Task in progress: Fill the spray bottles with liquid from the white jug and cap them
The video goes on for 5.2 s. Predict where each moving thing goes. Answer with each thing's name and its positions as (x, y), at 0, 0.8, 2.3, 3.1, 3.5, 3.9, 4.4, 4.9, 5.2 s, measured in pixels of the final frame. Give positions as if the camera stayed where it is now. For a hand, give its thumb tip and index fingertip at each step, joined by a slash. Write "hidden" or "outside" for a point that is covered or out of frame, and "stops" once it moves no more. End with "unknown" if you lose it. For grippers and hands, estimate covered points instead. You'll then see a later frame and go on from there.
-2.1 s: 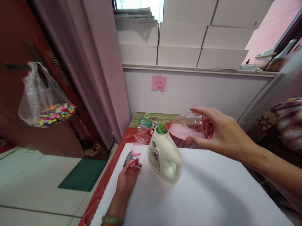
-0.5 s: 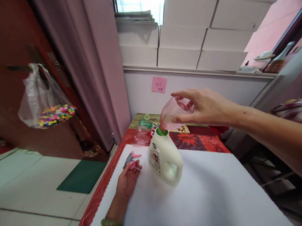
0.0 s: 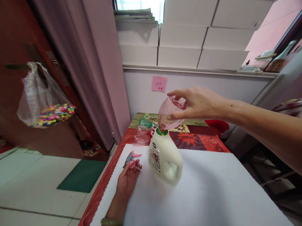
clear pink spray bottle: (171, 112) (171, 112) (202, 193) (218, 201) (222, 205) (212, 205) (201, 207) (200, 214) (202, 217)
pink and grey spray head with tube: (131, 159) (131, 159) (153, 150) (171, 156) (175, 159) (170, 158) (160, 159) (165, 159) (160, 161)
left hand: (130, 163)/(133, 161) (130, 162)/(133, 161) (155, 157)/(159, 155) (178, 164)/(178, 157) (180, 166)/(184, 164) (175, 170)/(183, 166) (167, 170)/(173, 169) (166, 171)/(173, 167) (165, 175)/(170, 169)
right hand: (168, 116)/(167, 98) (167, 116)/(168, 99) (200, 212)/(207, 175) (194, 201)/(218, 197) (197, 202)/(216, 221) (214, 196)/(192, 179) outside/(196, 178) (202, 194)/(171, 210) outside/(192, 183)

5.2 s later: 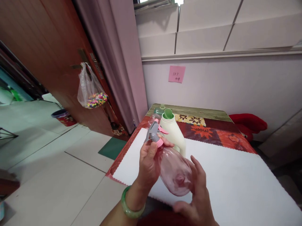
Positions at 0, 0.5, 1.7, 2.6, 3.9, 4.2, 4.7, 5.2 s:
white plastic jug with green spout: (173, 134) (173, 134) (166, 136) (188, 148) (169, 141) (164, 143) (138, 141) (134, 139)
clear pink spray bottle: (176, 170) (173, 172) (131, 141) (151, 134) (153, 132) stops
pink and grey spray head with tube: (155, 132) (156, 134) (146, 132) (164, 134) hidden (166, 134) stops
left hand: (156, 141)/(162, 139) (156, 143)/(165, 143) (130, 149)/(131, 135) (147, 139)/(153, 129) (172, 159)/(167, 155) (161, 151)/(157, 151) (130, 146)/(125, 147) (128, 144)/(122, 145)
right hand: (178, 190)/(187, 160) (174, 197)/(181, 163) (171, 144)/(182, 134) (193, 157)/(203, 160) (169, 164)/(165, 158) (190, 163)/(186, 161) (209, 160)/(206, 160) (217, 156)/(212, 157)

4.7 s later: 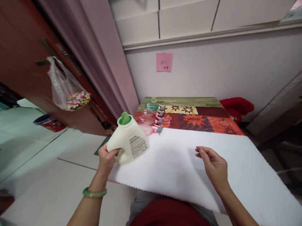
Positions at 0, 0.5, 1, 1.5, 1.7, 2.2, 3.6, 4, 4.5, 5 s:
clear pink spray bottle: (146, 129) (146, 129) (146, 129) (146, 129) (146, 129) (146, 129) (171, 126) (168, 135) (175, 140) (173, 142)
pink and grey spray head with tube: (159, 130) (159, 130) (159, 130) (159, 130) (159, 130) (159, 130) (194, 126) (181, 122) (198, 130) (189, 136)
left hand: (120, 147)/(115, 149) (118, 145)/(112, 147) (119, 144)/(113, 141) (189, 113)/(189, 130) (182, 102)/(192, 125) (183, 105)/(189, 125) (162, 136)/(164, 132) (161, 135)/(169, 135) (168, 139)/(176, 138) unknown
right hand: (201, 150)/(198, 150) (207, 146)/(204, 147) (200, 153)/(198, 156) (206, 111)/(197, 130) (213, 103)/(201, 123) (201, 104)/(196, 123) (184, 127)/(193, 133) (196, 119)/(193, 118) (187, 126)/(185, 128) (176, 130)/(177, 135)

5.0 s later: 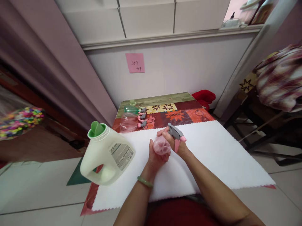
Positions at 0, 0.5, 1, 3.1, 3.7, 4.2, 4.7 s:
clear pink spray bottle: (162, 145) (163, 143) (165, 140) (163, 138) (159, 133) (160, 134) (164, 130)
pink and grey spray head with tube: (176, 134) (179, 128) (182, 126) hidden (205, 123) (206, 122) (199, 125)
right hand: (162, 131)/(164, 135) (169, 124)/(169, 130) (171, 120)/(170, 127) unknown

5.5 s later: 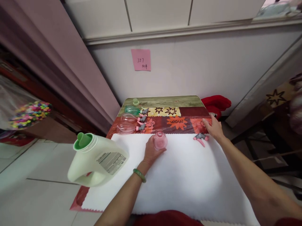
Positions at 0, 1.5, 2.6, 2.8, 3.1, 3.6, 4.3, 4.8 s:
white plastic jug with green spout: (97, 160) (100, 161) (106, 165) (108, 161) (107, 160) (106, 158) (109, 152) (108, 150)
left hand: (166, 148)/(157, 135) (88, 172)/(87, 169) (72, 178)/(64, 165) (85, 183)/(86, 167) (104, 180)/(106, 164) (104, 173)/(100, 160) (107, 167)/(101, 152) (106, 166)/(100, 151)
right hand: (204, 120)/(210, 114) (111, 166)/(119, 145) (120, 175)/(118, 157) (121, 171)/(120, 154) (122, 170)/(121, 154) (140, 147)/(136, 147) (144, 143)/(140, 144) (145, 143)/(140, 143)

